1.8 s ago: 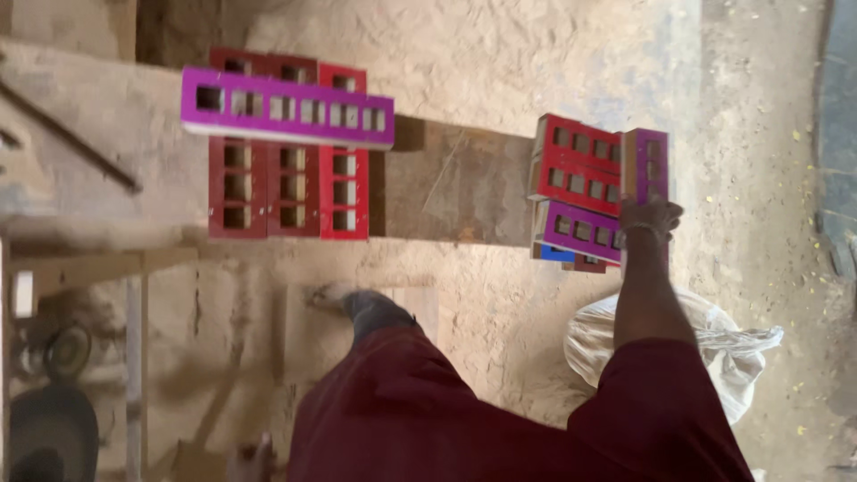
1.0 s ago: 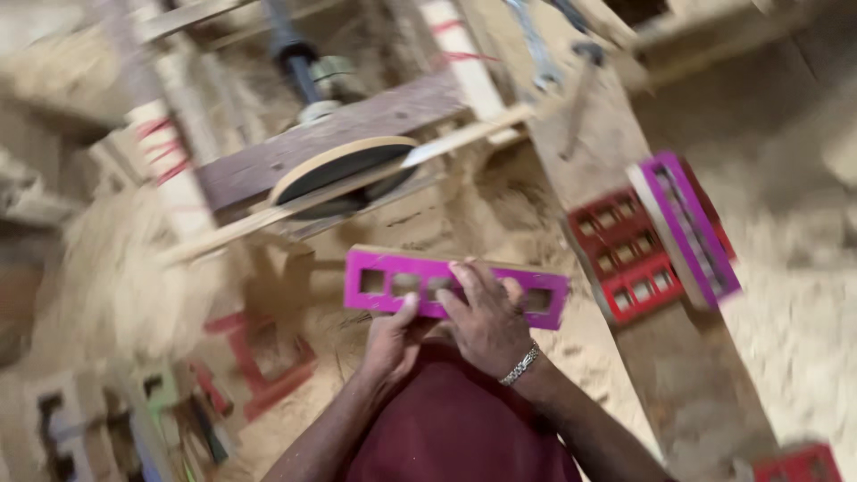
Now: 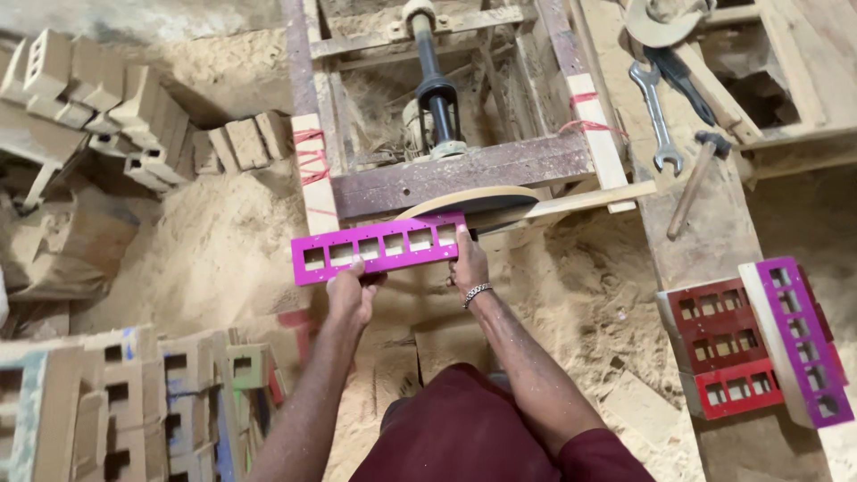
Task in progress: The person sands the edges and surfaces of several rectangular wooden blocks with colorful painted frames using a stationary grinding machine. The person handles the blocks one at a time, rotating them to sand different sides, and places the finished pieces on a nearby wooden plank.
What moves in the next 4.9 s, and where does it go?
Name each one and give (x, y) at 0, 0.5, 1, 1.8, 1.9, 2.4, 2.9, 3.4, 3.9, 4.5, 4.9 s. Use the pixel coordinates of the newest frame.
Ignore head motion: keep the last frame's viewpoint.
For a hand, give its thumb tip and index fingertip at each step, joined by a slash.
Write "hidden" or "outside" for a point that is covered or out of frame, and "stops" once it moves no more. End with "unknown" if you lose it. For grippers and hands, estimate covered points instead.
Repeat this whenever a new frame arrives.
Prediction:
purple-faced wooden block with square holes: (379, 249) (453, 231) (520, 218) (558, 290) (528, 304) (417, 237) (426, 237) (480, 224) (530, 211) (613, 199) (627, 298)
left hand: (357, 260)/(365, 258) (435, 242)/(439, 246) (503, 231)/(466, 256) (513, 316)/(513, 301) (483, 330)/(482, 310) (392, 249)/(394, 246) (402, 252)/(407, 253) (460, 238)/(460, 239) (512, 224)/(510, 225) (585, 224)/(586, 223) (572, 322)/(558, 275)
right hand: (464, 228)/(452, 250) (540, 207)/(523, 216) (608, 194)/(591, 220) (666, 295)/(617, 278) (641, 315)/(590, 296) (499, 219)/(490, 239) (507, 212)/(499, 234) (566, 201)/(551, 206) (617, 186)/(604, 191) (712, 179)/(681, 190) (741, 328)/(708, 284)

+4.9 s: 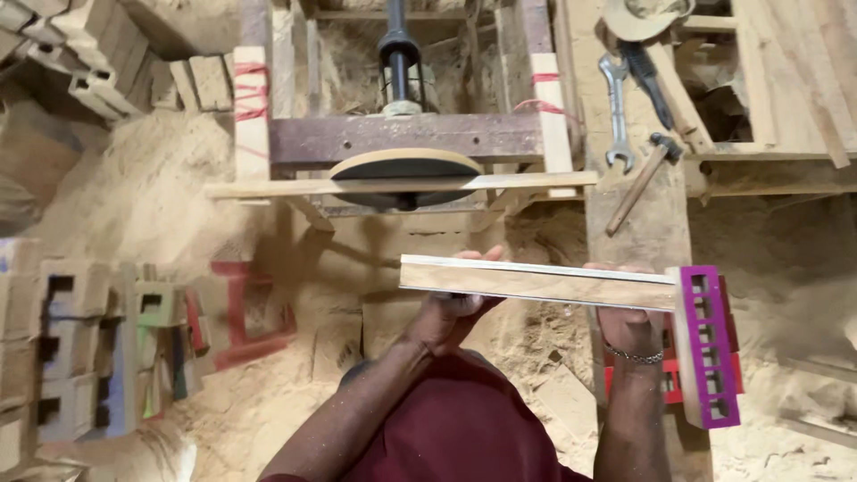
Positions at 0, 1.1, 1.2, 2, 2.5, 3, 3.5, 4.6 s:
purple-faced wooden block with square holes: (538, 283) (489, 351) (489, 349) (503, 348) (485, 360) (454, 346) (429, 303) (450, 266)
left hand: (480, 298)/(479, 254) (371, 349)/(364, 321) (376, 344)/(369, 322) (408, 333)/(396, 335) (455, 363)/(450, 357) (452, 398)/(449, 325) (410, 270)/(421, 270) (426, 231)/(439, 238)
right hand: (638, 321)/(618, 278) (612, 381)/(593, 327) (607, 384)/(590, 324) (599, 372)/(585, 319) (564, 385)/(554, 328) (507, 352)/(524, 309) (446, 261)/(434, 259) (466, 222)/(458, 237)

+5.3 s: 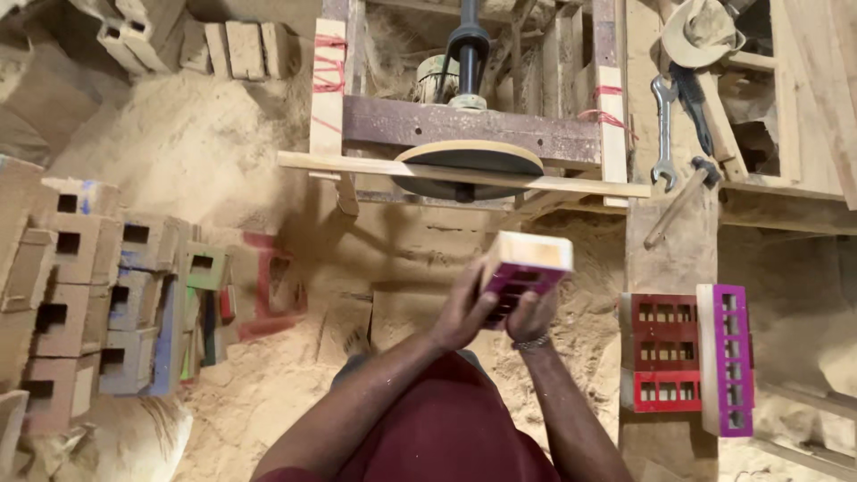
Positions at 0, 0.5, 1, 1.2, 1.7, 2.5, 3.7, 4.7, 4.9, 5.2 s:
purple-faced wooden block with square holes: (521, 278) (436, 253) (462, 253) (483, 253) (524, 250) (577, 331) (448, 238) (385, 190) (392, 195) (412, 198)
left hand: (492, 297)/(499, 262) (423, 218)/(431, 226) (448, 214)/(454, 228) (471, 210)/(472, 223) (513, 213)/(513, 227) (541, 336)/(579, 338) (365, 242)/(368, 237) (316, 201)/(328, 196) (324, 206)/(335, 198) (345, 210)/(354, 203)
right hand: (531, 292)/(527, 262) (456, 211)/(442, 231) (481, 209)/(462, 221) (502, 213)/(487, 221) (546, 211)/(523, 224) (596, 333)/(585, 300) (546, 238)/(521, 249) (476, 187)/(457, 210) (485, 189)/(463, 202) (505, 196)/(487, 199)

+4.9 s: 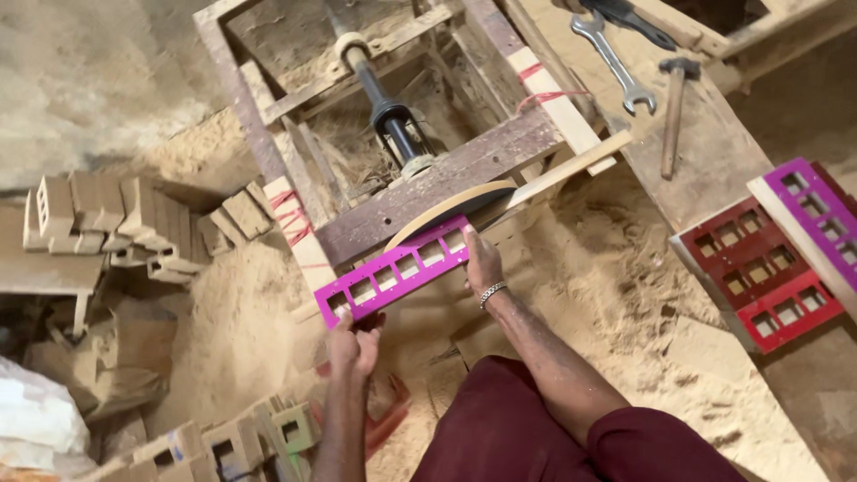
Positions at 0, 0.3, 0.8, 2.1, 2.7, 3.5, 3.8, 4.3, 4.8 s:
purple-faced wooden block with square holes: (395, 272) (414, 265) (452, 247) (572, 267) (463, 308) (500, 331) (480, 306) (474, 302) (492, 290)
left hand: (345, 309)/(353, 296) (363, 305)/(369, 292) (401, 287)/(406, 278) (490, 321)/(484, 279) (401, 343)/(406, 317) (469, 298)/(476, 293) (448, 274)/(460, 273) (442, 265)/(455, 270) (459, 256)/(470, 258)
right hand: (470, 227)/(459, 245) (492, 221)/(481, 227) (535, 201)/(525, 204) (698, 256)/(637, 228) (541, 302)/(536, 275) (508, 293)/(493, 289) (476, 262)/(465, 277) (470, 258)/(464, 277) (494, 247)/(488, 266)

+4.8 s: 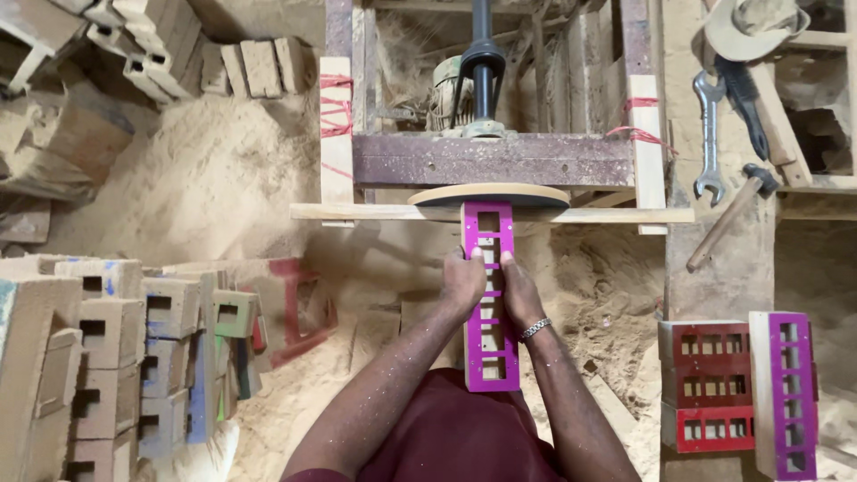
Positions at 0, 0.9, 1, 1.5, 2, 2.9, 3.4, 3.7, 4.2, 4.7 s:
purple-faced wooden block with square holes: (490, 296) (561, 283) (579, 276) (651, 374) (603, 342) (440, 226) (450, 207) (511, 203) (600, 210) (772, 409)
left hand: (476, 251)/(484, 256) (550, 237)/(542, 239) (570, 238)/(564, 238) (618, 393)/(609, 350) (603, 370)/(627, 356) (398, 219)/(401, 217) (414, 201)/(416, 208) (476, 206)/(479, 217) (566, 204)/(563, 212) (479, 346)/(475, 353)
right hand: (512, 256)/(492, 269) (582, 241)/(559, 254) (600, 239)/(573, 254) (662, 409)/(679, 389) (677, 398)/(660, 353) (530, 222)/(502, 219) (539, 203)/(516, 207) (598, 204)/(578, 207) (679, 212)/(658, 206) (693, 349)/(724, 351)

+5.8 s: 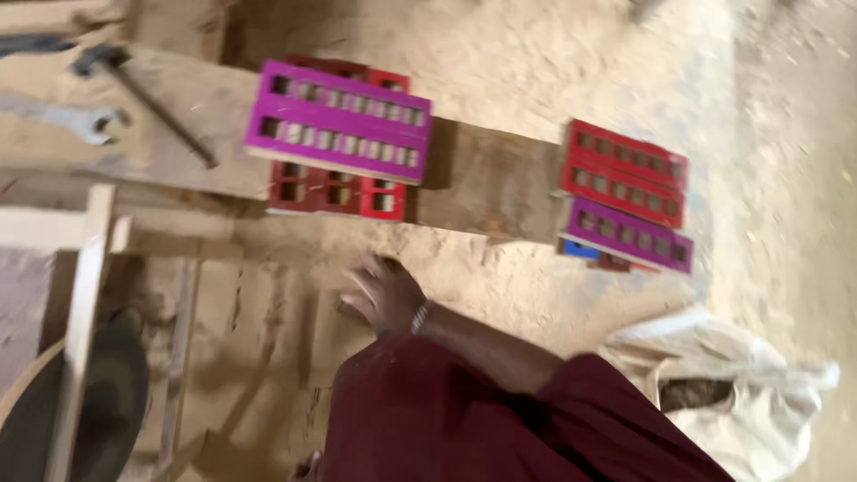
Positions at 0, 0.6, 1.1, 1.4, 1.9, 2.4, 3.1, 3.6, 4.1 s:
left hand: (318, 432)/(321, 444) outside outside outside outside outside outside outside outside
right hand: (347, 300)/(349, 270) (340, 333)/(334, 319) (295, 397)/(285, 385) (305, 422)/(292, 411) outside outside (141, 426)/(167, 430) (114, 455)/(152, 464) (118, 435)/(150, 443)

